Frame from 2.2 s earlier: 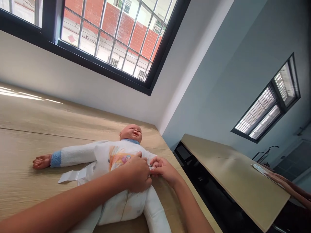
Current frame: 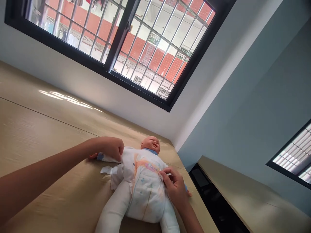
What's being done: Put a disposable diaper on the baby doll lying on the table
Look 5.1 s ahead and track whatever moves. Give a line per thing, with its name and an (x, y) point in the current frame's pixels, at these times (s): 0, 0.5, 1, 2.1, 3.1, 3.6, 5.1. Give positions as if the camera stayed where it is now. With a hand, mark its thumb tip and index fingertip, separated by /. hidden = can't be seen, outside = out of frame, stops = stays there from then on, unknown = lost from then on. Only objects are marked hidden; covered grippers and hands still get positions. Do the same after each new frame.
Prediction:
white printed disposable diaper: (145, 186) (141, 193) (134, 198) (143, 200) (147, 201) (148, 197) (150, 196)
right hand: (163, 171)/(161, 177) (130, 168)/(124, 173) (122, 176)/(117, 183) (128, 180)/(127, 185) (132, 177)/(130, 183) (139, 163)/(138, 170) (158, 177)/(164, 184)

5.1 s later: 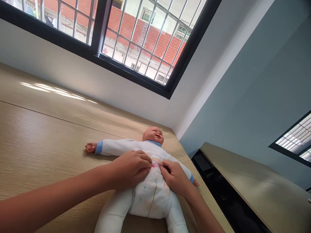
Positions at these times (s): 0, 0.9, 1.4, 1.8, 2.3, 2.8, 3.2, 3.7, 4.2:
left hand: (151, 172)/(153, 177) (145, 166)/(139, 172) (146, 166)/(143, 171) (146, 165)/(147, 169) (147, 165)/(147, 162) (147, 164)/(144, 162) (148, 167)/(141, 162) unknown
right hand: (160, 168)/(167, 175) (164, 174)/(168, 174) (171, 172)/(170, 172) (171, 173)/(170, 173) (171, 174)/(169, 174) (170, 173)/(169, 174) (170, 173)/(168, 174) (168, 172)/(168, 173) (168, 180)/(171, 177)

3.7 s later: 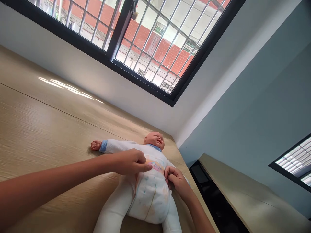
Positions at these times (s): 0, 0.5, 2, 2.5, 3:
right hand: (167, 178)/(166, 178) (166, 186)/(169, 183) stops

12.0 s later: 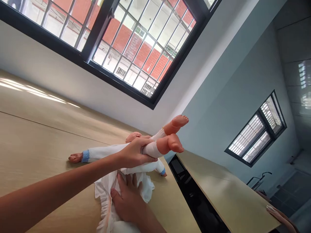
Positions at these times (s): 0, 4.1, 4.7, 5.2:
white printed disposable diaper: (114, 201) (137, 171) stops
baby doll in white outfit with blue cuffs: (134, 155) (136, 165) stops
left hand: (157, 160)/(152, 155) (138, 157)/(133, 161) (141, 154)/(134, 159) (138, 155)/(131, 159)
right hand: (114, 190)/(119, 173) (154, 190)/(147, 179) (152, 175)/(151, 169) (153, 173)/(152, 167)

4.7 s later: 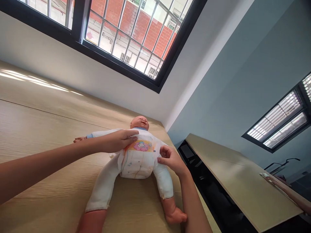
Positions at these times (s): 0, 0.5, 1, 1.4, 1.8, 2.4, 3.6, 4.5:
left hand: (141, 138)/(134, 144) (139, 140)/(131, 144) (138, 141)/(130, 145) (137, 144)/(129, 147) (138, 145)/(128, 148) (137, 146)/(129, 150) (139, 142)/(131, 146) (136, 136)/(133, 137)
right hand: (156, 160)/(156, 153) (156, 159)/(156, 152) (153, 158)/(148, 151) (151, 158)/(147, 152) (150, 158)/(146, 152) (150, 160)/(146, 159) (151, 147)/(150, 146) (147, 142)/(149, 145)

